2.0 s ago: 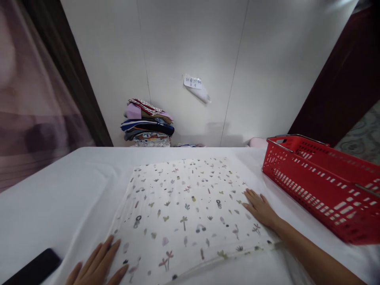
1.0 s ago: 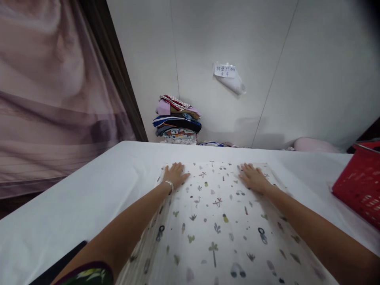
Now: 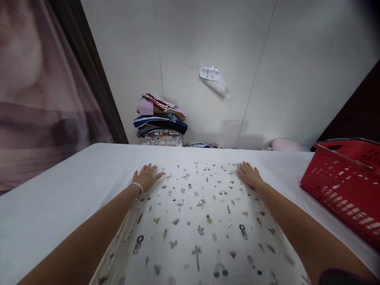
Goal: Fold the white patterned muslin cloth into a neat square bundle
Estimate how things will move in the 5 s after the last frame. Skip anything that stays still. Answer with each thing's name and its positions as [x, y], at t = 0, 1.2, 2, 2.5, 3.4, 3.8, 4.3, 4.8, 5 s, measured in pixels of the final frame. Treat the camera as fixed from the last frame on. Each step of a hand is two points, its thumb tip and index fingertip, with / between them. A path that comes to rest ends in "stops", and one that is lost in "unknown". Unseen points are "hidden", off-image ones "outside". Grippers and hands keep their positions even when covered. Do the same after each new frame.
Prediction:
white patterned muslin cloth: [201, 220] [210, 229] [194, 237] [192, 229] [193, 230] [166, 258] [161, 250] [160, 249] [159, 252]
left hand: [162, 174]/[156, 167] [132, 281]/[135, 246] outside/[317, 265] outside/[324, 278] outside outside outside outside outside
right hand: [239, 171]/[240, 166] [324, 251]/[311, 239] [317, 250]/[305, 223] [274, 198]/[279, 185] [221, 153]/[226, 139] [156, 177]/[160, 158] [146, 182]/[149, 166] [133, 186]/[141, 170] [130, 187]/[137, 175]

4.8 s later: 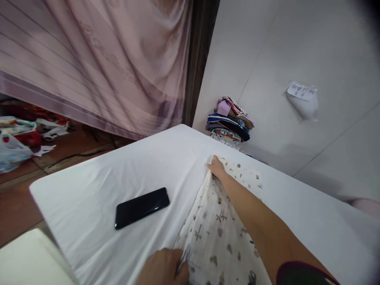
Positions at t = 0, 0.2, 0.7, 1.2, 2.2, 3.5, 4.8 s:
white patterned muslin cloth: [223, 222] [222, 223] [232, 229] [235, 226] stops
left hand: [183, 262]/[180, 279] [181, 259]/[177, 274] [178, 257]/[174, 268] [191, 233]/[177, 235] [215, 189]/[209, 187] [201, 202]/[203, 190] [184, 250]/[177, 251]
right hand: [208, 165]/[214, 156] [208, 165]/[212, 158] [217, 204]/[216, 191] [214, 233]/[211, 211] unknown

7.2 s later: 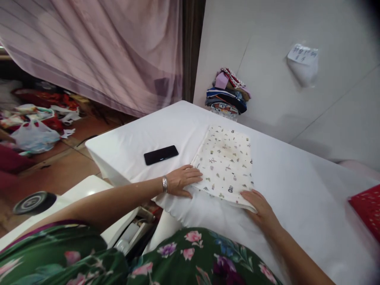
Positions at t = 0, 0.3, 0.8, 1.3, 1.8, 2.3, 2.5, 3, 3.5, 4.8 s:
white patterned muslin cloth: [224, 162] [224, 161] [224, 160] [225, 163] [225, 182] [227, 162] [222, 166] [222, 165] [225, 166] [264, 188]
left hand: [191, 197]/[204, 182] [199, 196]/[208, 184] [213, 191]/[219, 178] [189, 180]/[200, 176] [180, 199]/[196, 189] [208, 136]/[207, 129] [208, 139]/[206, 138] [207, 136]/[203, 135] [202, 155]/[195, 149] [233, 169]/[234, 170]
right hand: [246, 208]/[241, 196] [249, 202]/[245, 192] [249, 198]/[245, 189] [248, 204]/[243, 195] [263, 236]/[253, 222] [258, 148]/[256, 143] [245, 150]/[247, 149] [245, 151]/[250, 147] [244, 170]/[251, 165] [251, 188]/[248, 179]

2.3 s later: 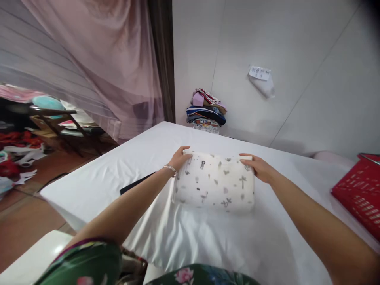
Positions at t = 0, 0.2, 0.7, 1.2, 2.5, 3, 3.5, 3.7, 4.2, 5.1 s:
white patterned muslin cloth: [215, 180] [212, 184] [212, 183] [214, 184] [255, 202] [254, 203] [251, 203] [250, 203] [251, 208] [255, 205]
left hand: [191, 157]/[189, 149] [192, 159]/[191, 157] [191, 156]/[188, 155] [188, 177]/[181, 172] [222, 186]/[224, 187] [224, 187]/[223, 186] [225, 190]/[225, 187] [227, 191]/[226, 188] [223, 194]/[226, 189] [227, 192]/[226, 187]
right hand: [240, 161]/[238, 156] [231, 163]/[233, 161] [231, 164]/[235, 159] [233, 184]/[240, 177] [243, 206]/[238, 195] [234, 188]/[228, 186] [236, 189]/[232, 188] [234, 187]/[229, 186] [250, 176]/[244, 167] [256, 164]/[260, 168]

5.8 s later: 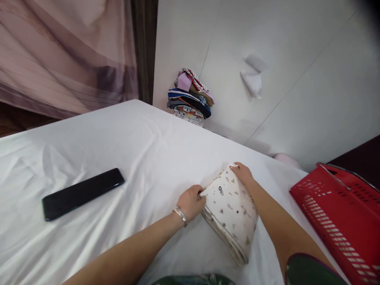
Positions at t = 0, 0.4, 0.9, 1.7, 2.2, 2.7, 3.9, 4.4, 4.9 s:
white patterned muslin cloth: [232, 210] [230, 212] [230, 210] [226, 201] [228, 201] [231, 199] [213, 180] [217, 184] [216, 184]
left hand: [202, 198]/[204, 194] [202, 198]/[204, 194] [202, 196]/[203, 192] [203, 192]/[201, 190] [203, 189]/[200, 185] [223, 182]/[214, 184] [198, 176]/[192, 176] [197, 182]/[193, 182] [200, 180]/[196, 182]
right hand: [232, 167]/[233, 164] [230, 177]/[220, 175] [228, 178]/[223, 176] [221, 174]/[215, 167] [240, 182]/[241, 170] [261, 200]/[268, 198] [231, 201]/[237, 190] [240, 219]/[242, 200] [229, 218]/[235, 197]

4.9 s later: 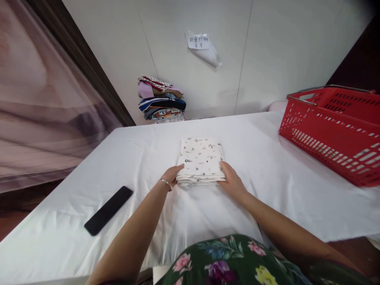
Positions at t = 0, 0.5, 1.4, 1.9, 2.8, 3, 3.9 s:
left hand: [186, 164]/[187, 167] [189, 168]/[186, 170] [209, 181]/[208, 167] [207, 176]/[209, 171] [215, 180]/[218, 175] [221, 191]/[224, 182] [229, 195]/[229, 181]
right hand: [222, 180]/[221, 163] [224, 175]/[226, 159] [227, 176]/[224, 164] [223, 179]/[223, 164] [228, 177]/[223, 166] [228, 176]/[223, 168] [228, 180]/[222, 172]

